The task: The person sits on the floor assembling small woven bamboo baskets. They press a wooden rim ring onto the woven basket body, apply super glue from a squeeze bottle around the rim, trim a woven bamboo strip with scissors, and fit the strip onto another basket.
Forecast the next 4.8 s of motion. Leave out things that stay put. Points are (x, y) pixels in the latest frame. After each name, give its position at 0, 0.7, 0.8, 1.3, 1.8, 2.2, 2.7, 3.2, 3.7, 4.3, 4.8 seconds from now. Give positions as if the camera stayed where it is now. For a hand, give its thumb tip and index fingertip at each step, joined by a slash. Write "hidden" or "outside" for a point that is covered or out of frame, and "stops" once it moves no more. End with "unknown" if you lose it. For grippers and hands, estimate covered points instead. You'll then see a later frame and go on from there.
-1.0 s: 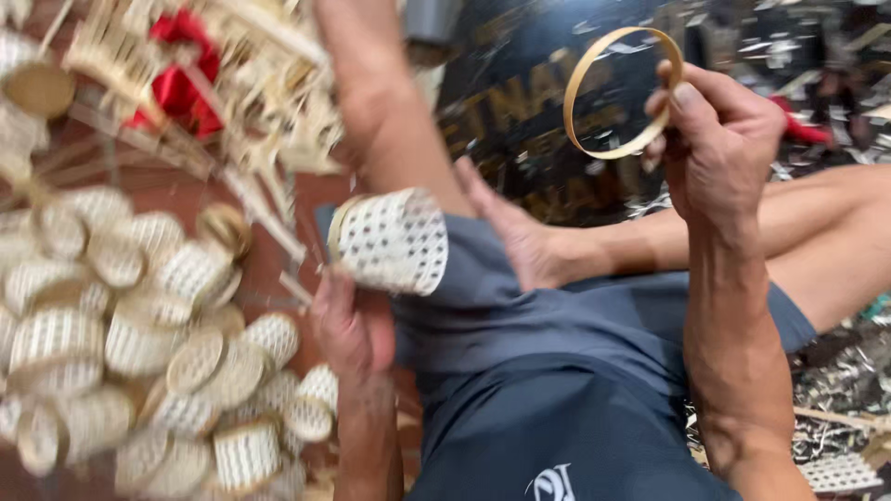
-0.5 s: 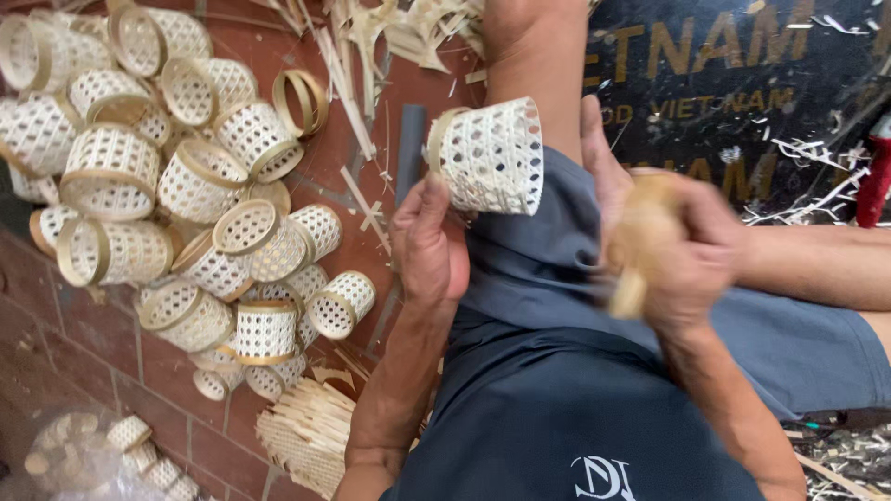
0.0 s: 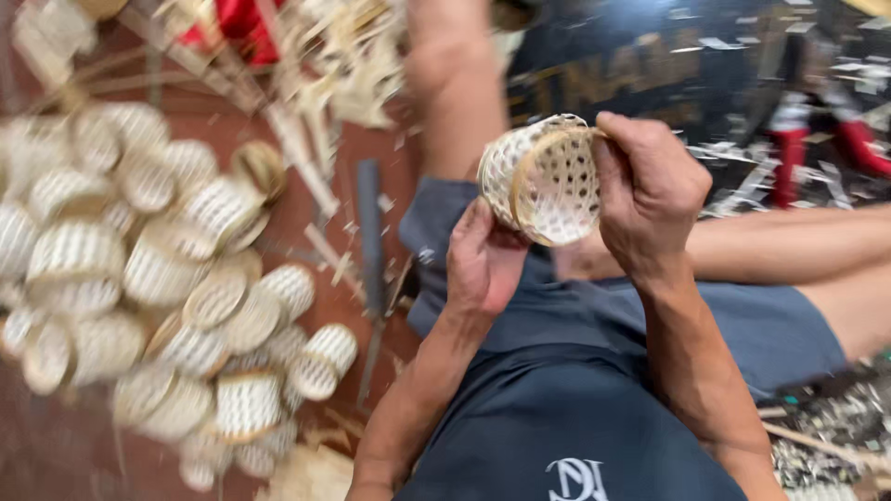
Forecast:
woven bamboo basket body: (536, 178) (634, 125) (632, 127) (642, 130) (636, 130) (639, 136) (631, 146) (629, 147) (652, 144) (648, 138) (652, 146)
wooden rim ring: (560, 184) (640, 85) (642, 87) (650, 93) (655, 85) (660, 88) (647, 106) (654, 107) (666, 99) (659, 93) (659, 102)
left hand: (482, 198)/(497, 181) (613, 106)/(608, 76) (611, 102)/(611, 81) (621, 118)/(621, 85) (628, 75)/(650, 64) (632, 75)/(649, 68) (619, 75)/(641, 84) (629, 74)/(652, 75) (633, 98)/(641, 77) (624, 81)/(652, 81) (623, 85)/(651, 63)
right hand: (603, 137)/(607, 121) (677, 82)/(681, 70) (675, 82)/(682, 72) (684, 92)/(693, 82) (678, 91)/(691, 85) (677, 97)/(691, 92) (672, 103)/(691, 94) (657, 96)/(662, 73) (672, 92)/(694, 90) (668, 91)/(658, 85) (672, 90)/(654, 93)

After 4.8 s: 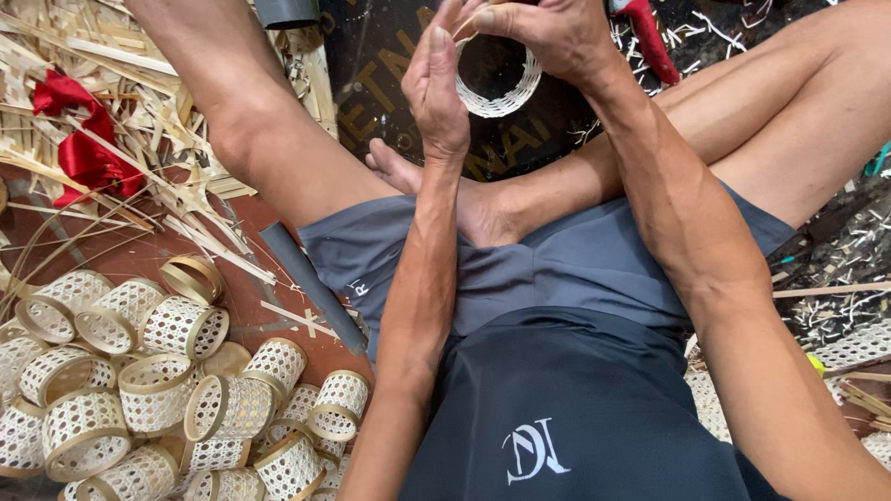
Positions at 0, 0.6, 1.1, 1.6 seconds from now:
woven bamboo basket body: (496, 70) (497, 76) (509, 94) (485, 75)
wooden rim ring: (476, 24) (478, 26) (511, 85) (469, 50)
left hand: (436, 24)/outside (449, 31)/outside (454, 101)/(472, 69) (431, 41)/(417, 17)
right hand: (468, 10)/(458, 20) outside/(489, 3) (558, 36)/(567, 20) outside

